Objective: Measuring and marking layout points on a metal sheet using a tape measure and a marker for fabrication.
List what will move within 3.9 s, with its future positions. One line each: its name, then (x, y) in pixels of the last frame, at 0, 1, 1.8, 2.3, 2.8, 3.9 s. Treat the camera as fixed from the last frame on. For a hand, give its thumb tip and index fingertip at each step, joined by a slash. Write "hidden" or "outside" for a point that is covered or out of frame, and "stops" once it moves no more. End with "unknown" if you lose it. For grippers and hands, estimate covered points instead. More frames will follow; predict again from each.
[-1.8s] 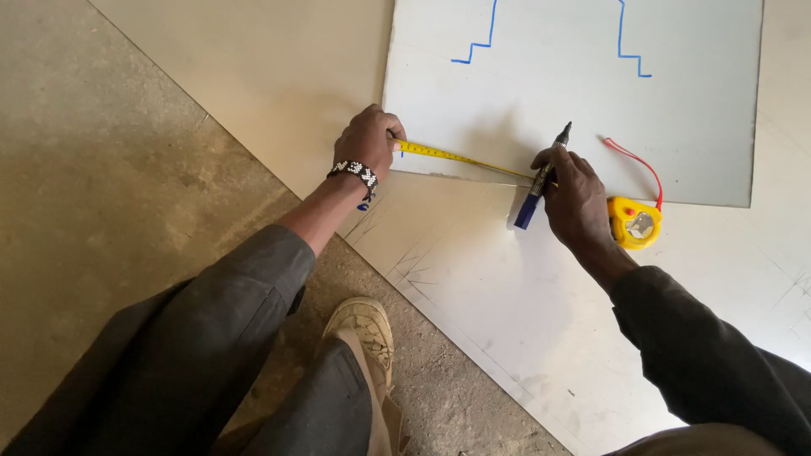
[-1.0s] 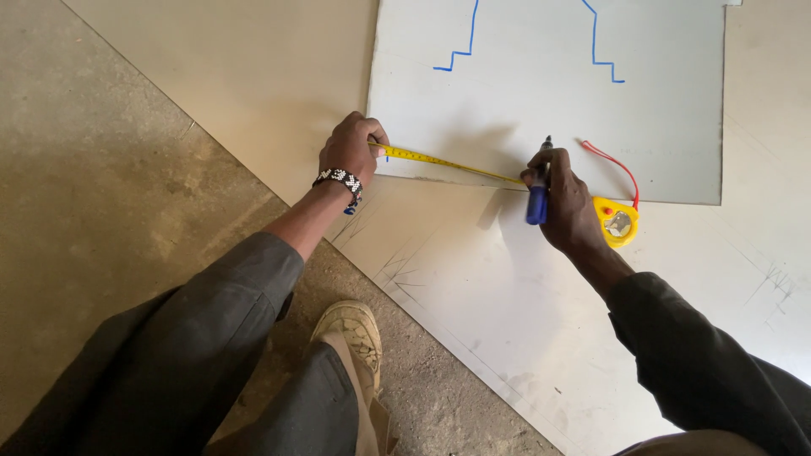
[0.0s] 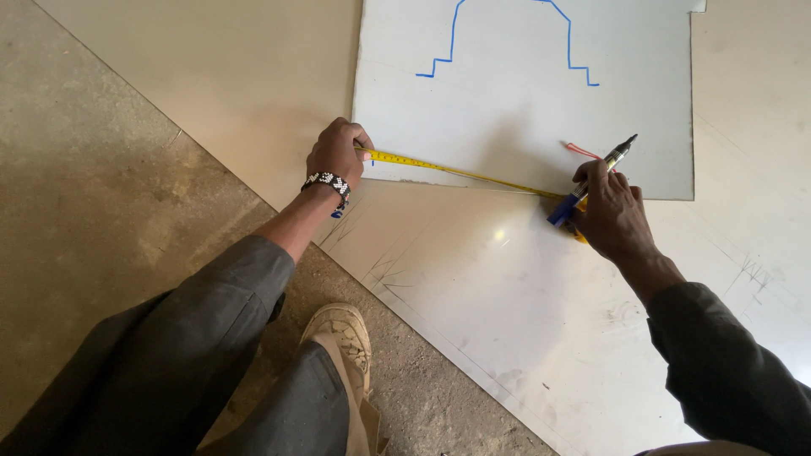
yellow tape measure with red strap: (579, 220) (710, 237) (690, 240) (730, 256) (731, 224) (716, 215)
blue marker: (592, 181) (713, 194) (694, 212) (716, 207) (733, 203) (701, 214)
right hand: (566, 216)/(580, 181) (691, 201)/(719, 184) (675, 216)/(709, 197) unknown

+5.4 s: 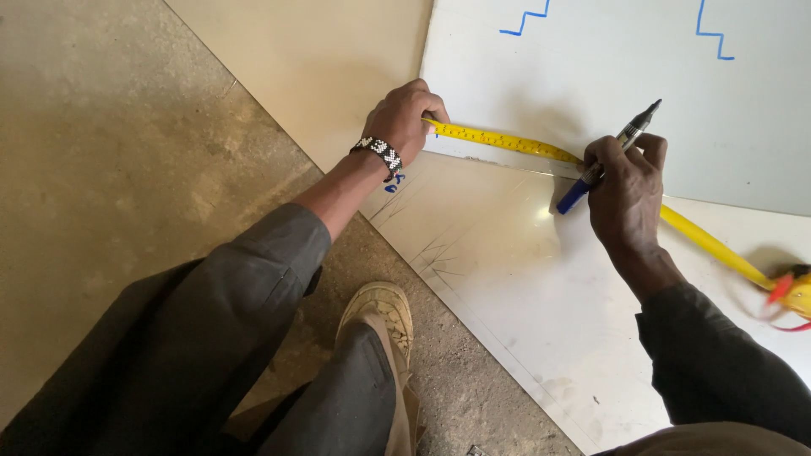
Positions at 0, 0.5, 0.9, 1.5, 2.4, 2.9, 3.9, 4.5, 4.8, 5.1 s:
blue marker: (608, 156) (614, 146) (592, 149) (607, 136) (608, 137) (595, 147) (585, 179) (584, 178) (593, 179) (599, 183)
left hand: (422, 125)/(439, 131) (425, 121)/(441, 129) (424, 118)/(440, 131) (419, 119)/(441, 131) (442, 128)/(440, 124) stops
right hand: (608, 166)/(592, 163) (593, 157)/(602, 156) (599, 169)/(582, 155) (575, 156)/(596, 144) (579, 154)/(596, 145) (589, 163)/(580, 153) (554, 160)/(554, 161) (554, 159)/(553, 162) (561, 159)/(558, 167) (566, 160)/(563, 156)

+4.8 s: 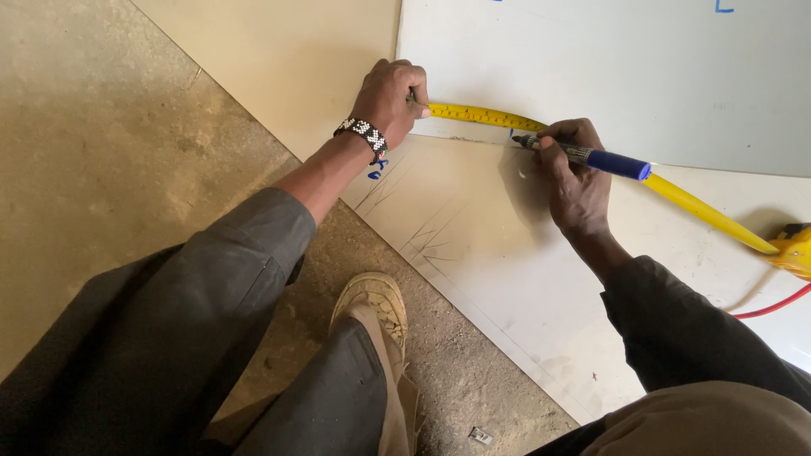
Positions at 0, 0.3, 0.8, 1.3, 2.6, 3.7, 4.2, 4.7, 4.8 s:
yellow tape measure with red strap: (793, 251) (799, 252) outside outside outside outside stops
blue marker: (582, 155) (588, 159) (616, 171) (632, 172) (621, 154) (654, 165) (618, 170) (625, 168) (627, 167)
left hand: (423, 111)/(416, 112) (422, 114)/(416, 112) (417, 109)/(417, 114) (413, 109)/(418, 114) (501, 115)/(490, 113) (490, 118)/(502, 122) (500, 119)/(506, 123) stops
right hand: (547, 136)/(545, 144) (552, 136)/(549, 131) (614, 176)/(601, 150) (625, 176)/(616, 157) (635, 149)/(615, 138) (608, 152)/(603, 147) (579, 148)/(582, 147) (584, 150)/(585, 154) (585, 148)/(585, 153)

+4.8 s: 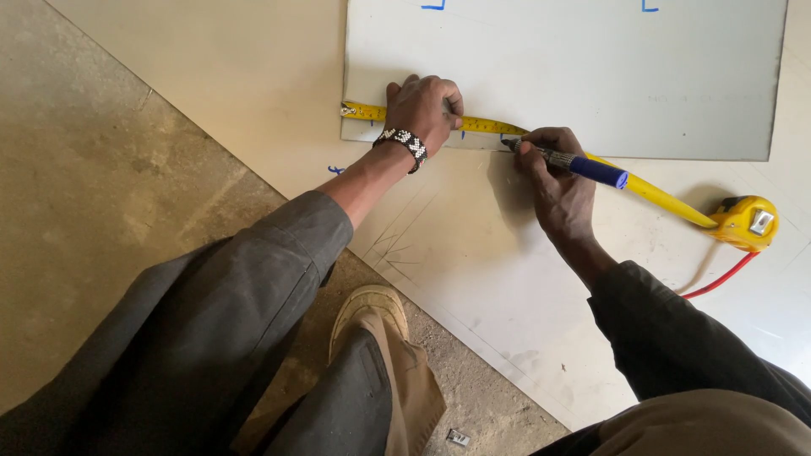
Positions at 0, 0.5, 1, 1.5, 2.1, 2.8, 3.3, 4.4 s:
yellow tape measure with red strap: (745, 222) (748, 226) (760, 236) (804, 281) (738, 228) outside (773, 184) outside
blue marker: (564, 160) (592, 172) (589, 166) (631, 191) (644, 168) outside hidden (679, 132)
left hand: (450, 121)/(457, 125) (450, 123)/(458, 125) (432, 126)/(453, 122) (460, 135)/(462, 154) (491, 178)/(481, 146) (472, 106)/(465, 114) (467, 115)/(466, 121) (488, 122)/(501, 122)
right hand: (523, 143)/(526, 148) (557, 154)/(567, 142) (602, 168)/(581, 157) (642, 189)/(619, 186) (644, 167)/(635, 163) outside unknown

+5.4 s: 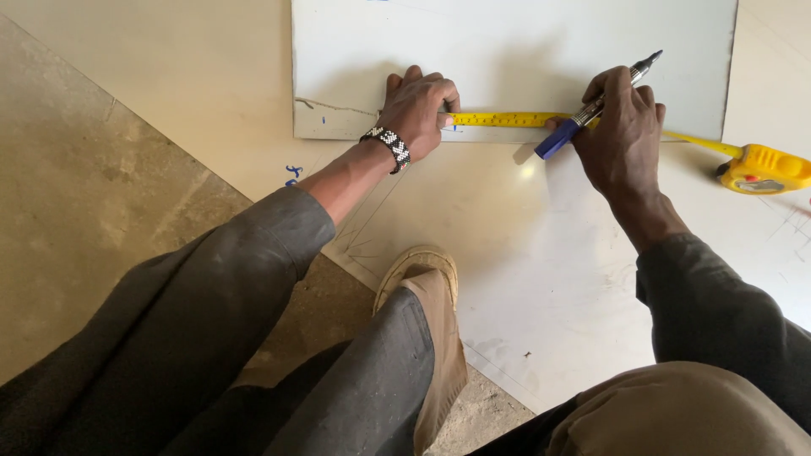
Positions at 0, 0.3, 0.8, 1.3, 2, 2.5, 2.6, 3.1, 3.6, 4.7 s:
yellow tape measure with red strap: (764, 170) (748, 164) (750, 165) (755, 161) (752, 162) (754, 160) (754, 160) (752, 162) (759, 160) (745, 172)
blue marker: (597, 105) (585, 103) (582, 106) (583, 108) (597, 149) (591, 147) (596, 146) (591, 148) (601, 145) (645, 137)
left hand: (436, 121)/(451, 120) (436, 120)/(450, 120) (465, 110)/(466, 117) (515, 124)/(517, 110) (509, 120)/(519, 120) (503, 120)/(518, 122) (503, 120)/(519, 122) (505, 121)/(518, 122) (505, 117)/(521, 120) (517, 123)/(518, 120)
right hand: (549, 127)/(597, 102) (535, 121)/(585, 100) (532, 121)/(579, 103) (535, 121)/(580, 98) (555, 123)/(558, 130) (553, 124)/(556, 133) (555, 122)/(559, 134) (552, 124)/(555, 135) (558, 123)/(559, 130) (609, 133)/(631, 93)

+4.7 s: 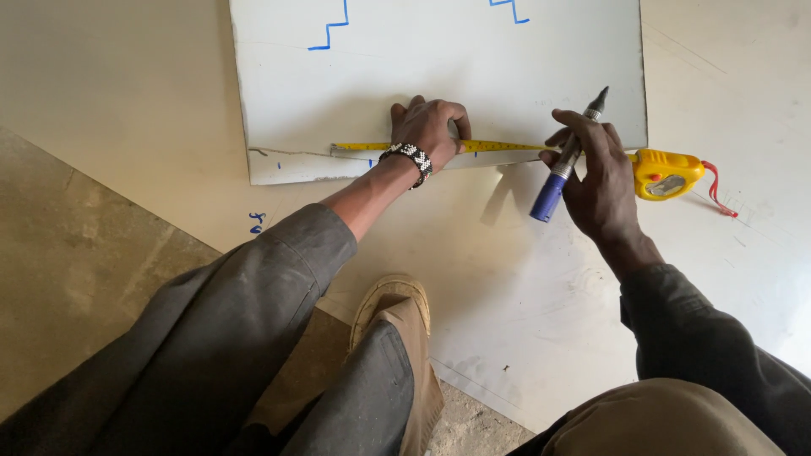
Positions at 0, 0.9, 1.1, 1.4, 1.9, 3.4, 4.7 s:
yellow tape measure with red strap: (667, 175) (661, 174) (662, 174) (659, 173) (653, 175) (648, 174) (632, 179)
blue marker: (569, 155) (564, 182) (562, 182) (565, 176) (565, 177) (564, 178) (663, 181)
left hand: (462, 148)/(462, 145) (459, 149)/(461, 148) (458, 149)/(461, 147) (458, 148)/(462, 148) (461, 145)/(466, 149) (439, 147)/(459, 154) (457, 147)/(463, 154)
right hand: (538, 153)/(550, 117) (515, 167)/(526, 158) (519, 167)/(533, 161) (522, 165)/(529, 162) (522, 165)/(529, 162) (524, 161)/(530, 157) (603, 194)/(666, 158)

